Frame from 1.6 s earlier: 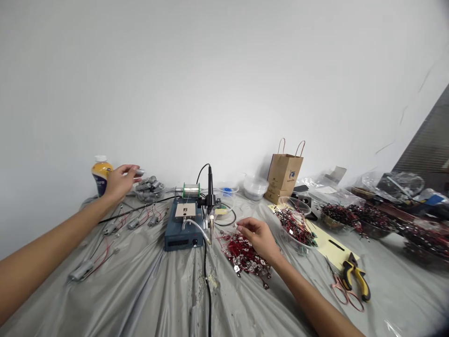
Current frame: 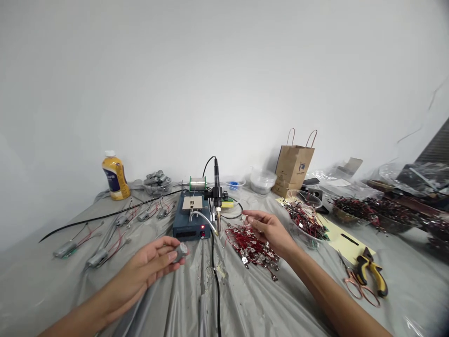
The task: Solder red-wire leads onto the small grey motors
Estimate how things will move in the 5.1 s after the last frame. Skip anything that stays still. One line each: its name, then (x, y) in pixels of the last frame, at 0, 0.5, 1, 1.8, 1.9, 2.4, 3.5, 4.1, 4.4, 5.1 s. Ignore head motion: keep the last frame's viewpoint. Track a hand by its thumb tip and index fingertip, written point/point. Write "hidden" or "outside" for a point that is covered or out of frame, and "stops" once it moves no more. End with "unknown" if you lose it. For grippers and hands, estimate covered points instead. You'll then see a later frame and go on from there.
small grey cylindrical motor: (180, 252) (202, 243) (211, 242) (211, 242) (211, 241) (211, 242) (211, 243) (206, 243) (208, 263) (202, 275)
red wire lead with metal tab: (236, 215) (233, 227) (228, 237) (227, 238) (228, 239) (228, 239) (227, 240) (226, 239) (231, 261) (231, 278)
left hand: (178, 249)/(181, 243) (202, 245)/(200, 235) (211, 247)/(207, 236) (212, 247)/(207, 236) (212, 247)/(207, 236) (211, 248)/(207, 236) (211, 248)/(207, 237) (206, 245)/(204, 237) (206, 258)/(207, 254) (197, 278)/(202, 259)
right hand: (247, 218)/(243, 215) (241, 224)/(239, 228) (237, 242)/(231, 239) (236, 244)/(229, 239) (236, 244)/(229, 239) (236, 245)/(229, 241) (235, 246)/(228, 242) (239, 241)/(234, 235) (262, 210)/(257, 210) (287, 240)/(283, 238)

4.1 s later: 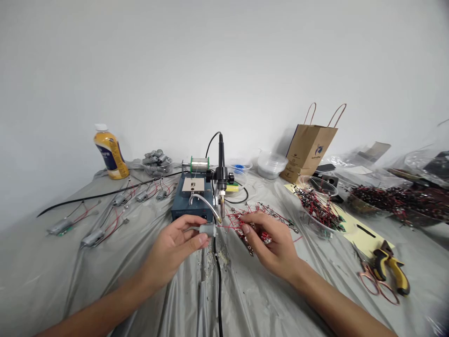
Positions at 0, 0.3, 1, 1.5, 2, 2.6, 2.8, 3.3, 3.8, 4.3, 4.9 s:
small grey cylindrical motor: (208, 230) (209, 252) (202, 267) (202, 274) (202, 284) (202, 301) (202, 299) (202, 308) (199, 299) (199, 294) (202, 275)
red wire lead with metal tab: (232, 227) (236, 252) (236, 274) (238, 287) (241, 307) outside (240, 336) outside outside (216, 336) (225, 314)
black and red leads with small green circuit board: hidden hidden hidden hidden hidden (280, 252) (271, 257) (262, 248) (294, 247) (275, 192) (243, 208)
left hand: (208, 233)/(205, 223) (207, 248)/(208, 242) (196, 272)/(203, 248) (197, 273)/(204, 255) (195, 286)/(204, 268) (192, 304)/(206, 281) (193, 304)/(206, 279) (192, 316)/(207, 289) (193, 296)/(206, 280) (196, 282)/(204, 276) (197, 276)/(205, 261)
right hand: (246, 230)/(241, 223) (274, 196)/(267, 196) (297, 229)/(292, 226) (291, 223)/(294, 222) (281, 213)/(287, 211) (272, 230)/(279, 247) (271, 232)/(257, 229) (256, 230)/(247, 227) (310, 235)/(303, 238) (263, 187)/(260, 188) (257, 197)/(252, 197)

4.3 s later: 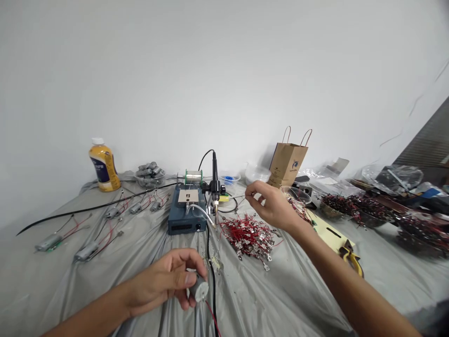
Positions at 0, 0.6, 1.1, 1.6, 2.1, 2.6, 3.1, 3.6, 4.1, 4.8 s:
small grey cylindrical motor: (199, 288) (201, 273) (204, 254) (205, 243) (208, 239) stops
red wire lead with metal tab: (214, 319) (221, 302) (229, 270) (226, 252) (226, 243) hidden hidden hidden hidden hidden
black and red leads with small green circuit board: (258, 200) (233, 215) (234, 219) (233, 227) (231, 235) (229, 236) stops
left hand: (196, 277)/(202, 274) (197, 273)/(202, 262) (204, 251)/(203, 246) (206, 247)/(204, 236) (209, 242)/(206, 233) stops
right hand: (249, 196)/(247, 198) (244, 205)/(240, 206) (243, 211)/(238, 211) (242, 219)/(240, 223) (240, 231)/(238, 230) (238, 234)/(235, 232) stops

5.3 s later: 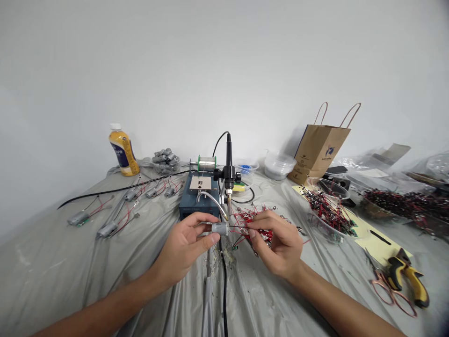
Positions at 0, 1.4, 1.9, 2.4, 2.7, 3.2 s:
small grey cylindrical motor: (220, 229) (219, 234) (218, 242) (206, 238) (182, 252) (170, 294)
red wire lead with metal tab: hidden (238, 244) (241, 249) (239, 253) (220, 269) (181, 263)
black and red leads with small green circuit board: (241, 232) (242, 237) (245, 248) (231, 264) (222, 297) (173, 275)
left hand: (219, 233)/(218, 221) (220, 236)/(218, 225) (217, 244)/(215, 234) (198, 245)/(199, 227) (169, 265)/(171, 240) (138, 332)/(149, 297)
right hand: (252, 231)/(248, 229) (252, 237)/(250, 234) (254, 245)/(250, 241) (253, 281)/(244, 247) outside/(208, 322) (164, 328)/(177, 313)

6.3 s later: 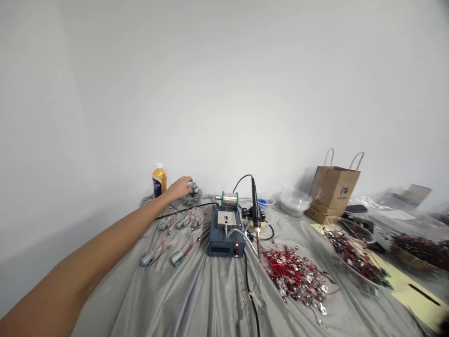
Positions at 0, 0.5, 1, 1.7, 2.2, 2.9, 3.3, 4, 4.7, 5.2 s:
small grey cylindrical motor: hidden (184, 183) (191, 205) (214, 275) (235, 282) (231, 272) (235, 270) (245, 266) (250, 264) (250, 263)
red wire lead with metal tab: hidden hidden (273, 248) (269, 241) (264, 238) (266, 238) (266, 239) (266, 254) (267, 262) (267, 262)

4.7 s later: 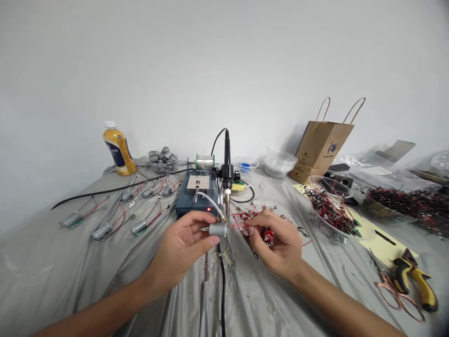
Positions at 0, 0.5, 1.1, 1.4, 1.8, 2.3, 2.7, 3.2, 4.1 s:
small grey cylindrical motor: (217, 229) (218, 229) (218, 229) (218, 230) (217, 231) (217, 231) (217, 233) (211, 246) (211, 286)
red wire lead with metal tab: (239, 226) (238, 226) (238, 226) (237, 227) (237, 228) (237, 228) (238, 229) (239, 254) (250, 320)
left hand: (220, 235)/(213, 221) (220, 235)/(214, 221) (220, 235)/(213, 222) (221, 235)/(214, 222) (220, 236)/(213, 223) (219, 236)/(213, 223) (218, 235)/(213, 224) (207, 238)/(210, 236) (209, 286)/(215, 270)
right hand: (251, 229)/(246, 227) (250, 229)/(245, 227) (249, 231)/(244, 228) (249, 231)/(243, 228) (248, 232)/(243, 229) (248, 233)/(243, 229) (247, 233)/(242, 227) (270, 199)/(261, 201) (309, 235)/(302, 234)

